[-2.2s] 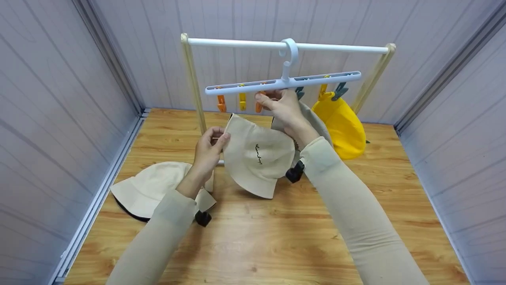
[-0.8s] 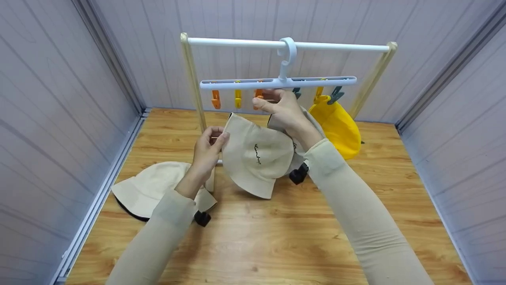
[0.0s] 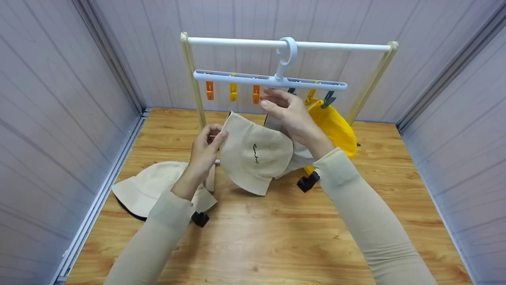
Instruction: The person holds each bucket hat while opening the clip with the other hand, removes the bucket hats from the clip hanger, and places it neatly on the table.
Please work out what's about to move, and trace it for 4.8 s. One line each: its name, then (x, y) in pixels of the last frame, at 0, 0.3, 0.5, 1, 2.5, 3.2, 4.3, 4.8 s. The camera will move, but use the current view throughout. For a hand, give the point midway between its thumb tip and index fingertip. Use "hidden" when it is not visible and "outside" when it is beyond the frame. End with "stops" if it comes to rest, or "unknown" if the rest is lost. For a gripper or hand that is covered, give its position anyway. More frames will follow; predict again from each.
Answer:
cream bucket hat with script lettering: (255, 154) (252, 152) (251, 152) (253, 153) (254, 153) (252, 154) (238, 165) (236, 170)
left hand: (223, 130) (222, 130) (221, 131) (220, 131) (218, 133) (215, 134) (193, 157) (190, 168)
right hand: (261, 95) (277, 102) (290, 109) (306, 127) (284, 168) (279, 170) (274, 166) (270, 166)

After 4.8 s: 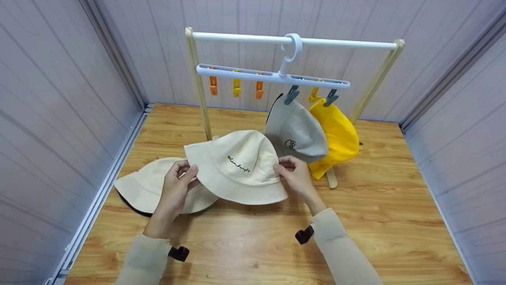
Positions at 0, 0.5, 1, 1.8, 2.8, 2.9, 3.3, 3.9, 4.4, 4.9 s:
cream bucket hat with script lettering: (238, 167) (241, 174) (242, 176) (242, 178) (239, 180) (240, 180) (255, 181) stops
left hand: (192, 164) (193, 173) (194, 181) (198, 188) (198, 192) (198, 192) (192, 190) (187, 170) (196, 154) (214, 142)
right hand: (272, 163) (269, 164) (266, 164) (263, 163) (264, 165) (265, 165) (267, 162) (278, 149) (294, 131) (308, 121)

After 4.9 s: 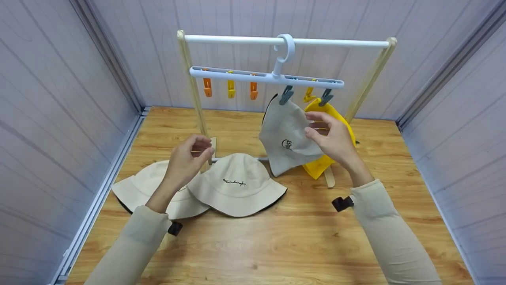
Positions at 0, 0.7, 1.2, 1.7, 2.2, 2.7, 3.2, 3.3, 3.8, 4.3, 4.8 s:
left hand: (210, 144) (235, 129) (249, 119) (257, 115) (263, 113) (263, 113) (264, 113) stops
right hand: (303, 121) (309, 113) (311, 112) (312, 112) (313, 113) (314, 115) (310, 114) (308, 113) (296, 102) (290, 94) (288, 91)

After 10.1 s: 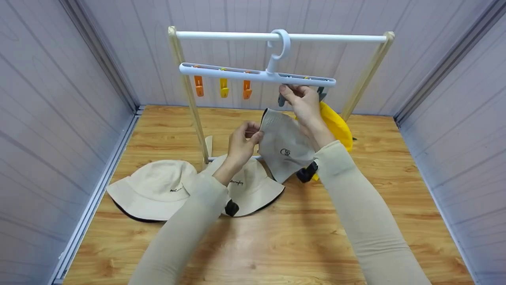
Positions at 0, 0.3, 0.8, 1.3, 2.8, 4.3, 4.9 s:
right hand: (279, 85) (280, 85) (281, 86) (283, 87) (330, 127) (301, 163) (301, 162)

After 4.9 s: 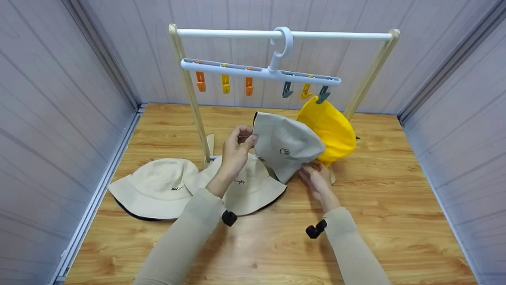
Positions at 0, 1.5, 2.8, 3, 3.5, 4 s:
grey Smile bucket hat: (286, 146) (296, 168) (298, 186) stops
left hand: (253, 133) (254, 173) (259, 194) (261, 195) stops
right hand: (303, 161) (332, 162) (327, 175) (326, 173) (326, 168) (327, 166)

